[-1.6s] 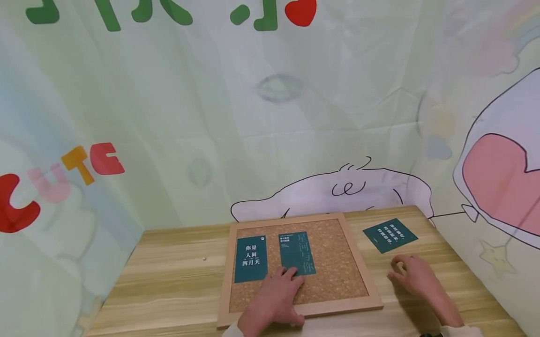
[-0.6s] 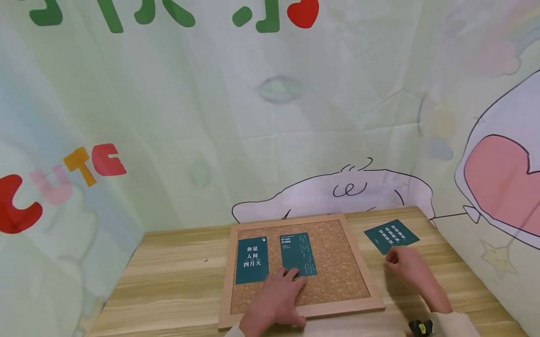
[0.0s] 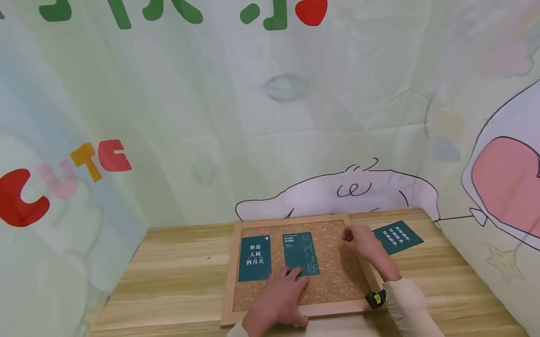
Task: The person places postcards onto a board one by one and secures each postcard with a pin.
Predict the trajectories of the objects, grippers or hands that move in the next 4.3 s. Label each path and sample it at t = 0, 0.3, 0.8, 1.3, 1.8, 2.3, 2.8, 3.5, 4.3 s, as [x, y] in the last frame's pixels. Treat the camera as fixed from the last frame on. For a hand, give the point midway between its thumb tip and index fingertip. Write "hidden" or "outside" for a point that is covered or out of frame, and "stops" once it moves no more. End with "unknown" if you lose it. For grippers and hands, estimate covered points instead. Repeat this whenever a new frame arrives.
right hand: [332, 241] [318, 238] [304, 234] [300, 231] [301, 231] [302, 232] [301, 231] [302, 230] [306, 226]

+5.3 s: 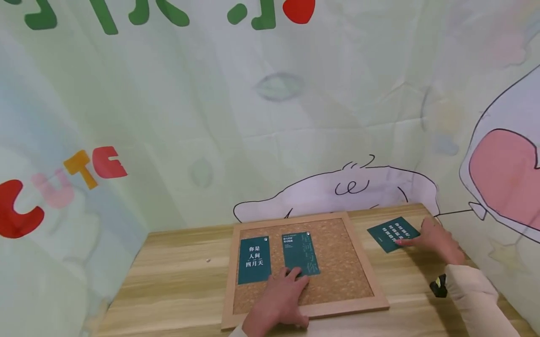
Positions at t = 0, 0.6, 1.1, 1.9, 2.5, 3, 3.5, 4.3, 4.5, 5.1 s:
teal postcard with three lines of white text: [395, 234] [395, 231] [386, 225] [364, 224] [340, 247] stops
right hand: [398, 234] [398, 234] [391, 221] [368, 216] [340, 235] [333, 237] [329, 239] [326, 243] [325, 243] [337, 238]

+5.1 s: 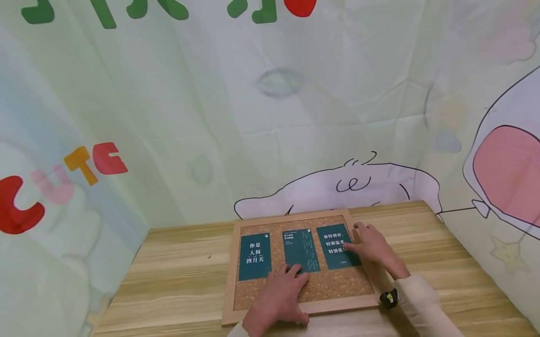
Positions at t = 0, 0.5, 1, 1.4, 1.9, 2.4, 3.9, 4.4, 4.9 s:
left hand: [301, 296] [301, 296] [301, 296] [301, 296] [302, 292] [259, 250] [204, 259] [218, 245] [256, 229]
right hand: [337, 236] [345, 243] stops

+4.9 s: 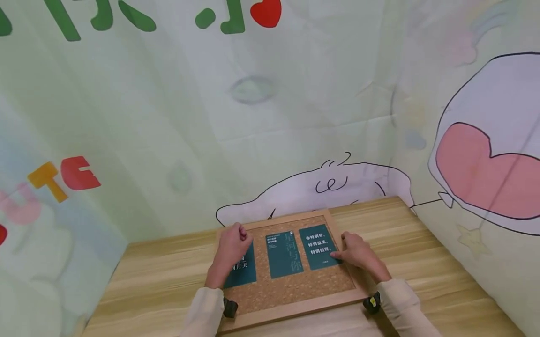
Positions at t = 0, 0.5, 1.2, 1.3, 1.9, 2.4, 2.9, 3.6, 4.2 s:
left hand: [239, 235] [276, 232] [307, 227] [309, 227] [313, 224] [312, 225] stops

